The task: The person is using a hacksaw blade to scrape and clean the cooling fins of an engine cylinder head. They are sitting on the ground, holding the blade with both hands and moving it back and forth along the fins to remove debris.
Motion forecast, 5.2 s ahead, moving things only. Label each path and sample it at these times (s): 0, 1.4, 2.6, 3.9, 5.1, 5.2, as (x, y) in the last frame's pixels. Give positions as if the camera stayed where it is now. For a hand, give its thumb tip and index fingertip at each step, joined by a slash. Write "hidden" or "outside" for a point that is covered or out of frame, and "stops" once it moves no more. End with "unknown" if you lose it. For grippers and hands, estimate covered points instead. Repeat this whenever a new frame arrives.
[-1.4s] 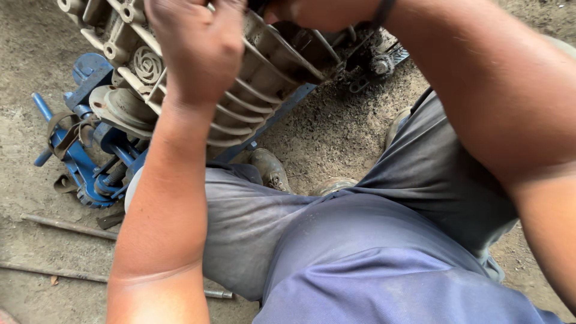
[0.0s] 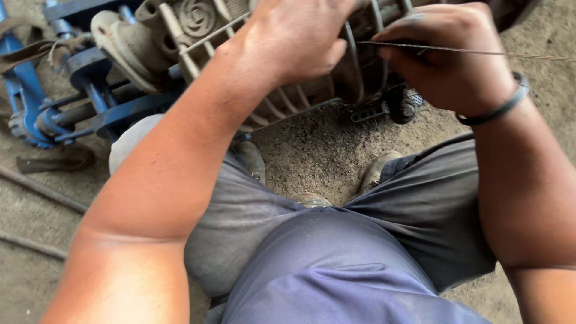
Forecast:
yellow and steel hacksaw blade: (472, 52) (373, 66) (378, 74) (391, 38) (394, 132) (401, 129)
left hand: (334, 34)/outside (415, 64)/(420, 63) (403, 67)/(400, 66) (404, 46)/(400, 36) (385, 114)/(398, 88) (398, 123)/(408, 100)
right hand: (387, 54)/(385, 43) (366, 69)/(360, 60) (385, 79)/(386, 74) (384, 90)/(397, 76) (381, 80)/(377, 107) (392, 80)/(385, 99)

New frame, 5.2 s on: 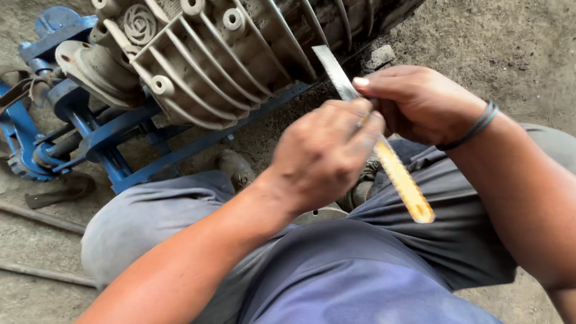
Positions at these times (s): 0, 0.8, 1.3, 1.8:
yellow and steel hacksaw blade: (375, 137) (343, 103) (338, 100) (340, 97)
left hand: (368, 137)/(375, 111) (328, 81)/(313, 99) (331, 71)/(313, 87) (332, 65)/(310, 84)
right hand: (361, 79)/(357, 100) (335, 94)/(338, 90) (331, 88)/(335, 91) (329, 88)/(332, 91)

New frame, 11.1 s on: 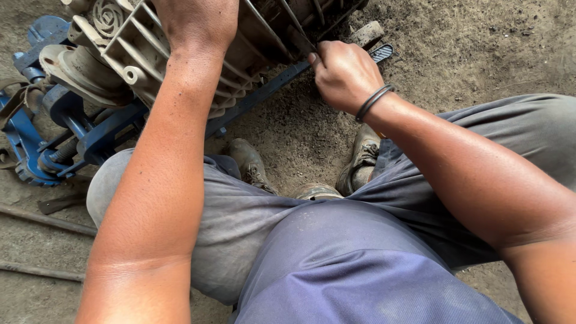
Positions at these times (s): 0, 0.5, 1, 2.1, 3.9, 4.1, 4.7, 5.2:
yellow and steel hacksaw blade: (335, 81) (329, 72) (329, 71) (316, 66) (320, 91) (315, 80) (330, 76) (336, 54)
right hand: (311, 53)/(324, 70) (304, 50)/(315, 68) (307, 51)/(323, 67) (293, 48)/(304, 61) (307, 69)/(311, 74) (301, 65)/(309, 73) (318, 70)/(322, 69) (314, 43)/(325, 41)

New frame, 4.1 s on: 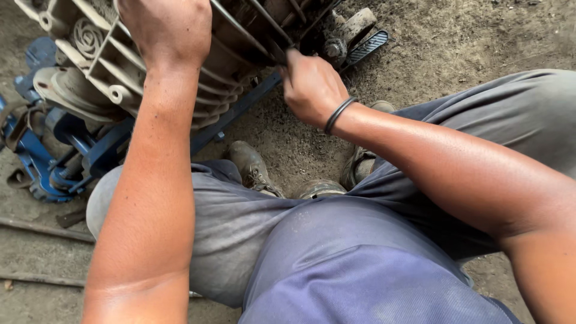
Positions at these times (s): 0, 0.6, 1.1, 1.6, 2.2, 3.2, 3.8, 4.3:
yellow and steel hacksaw blade: (302, 83) (317, 77) (317, 57) (325, 57) (316, 104) (307, 96) (305, 96) (307, 82)
right hand: (286, 68)/(296, 76) (304, 72)/(310, 70) (292, 49)/(304, 45) (295, 54)/(307, 59) (299, 76)/(299, 90) (291, 77)/(293, 88) (287, 76)/(294, 94) (287, 67)/(298, 86)

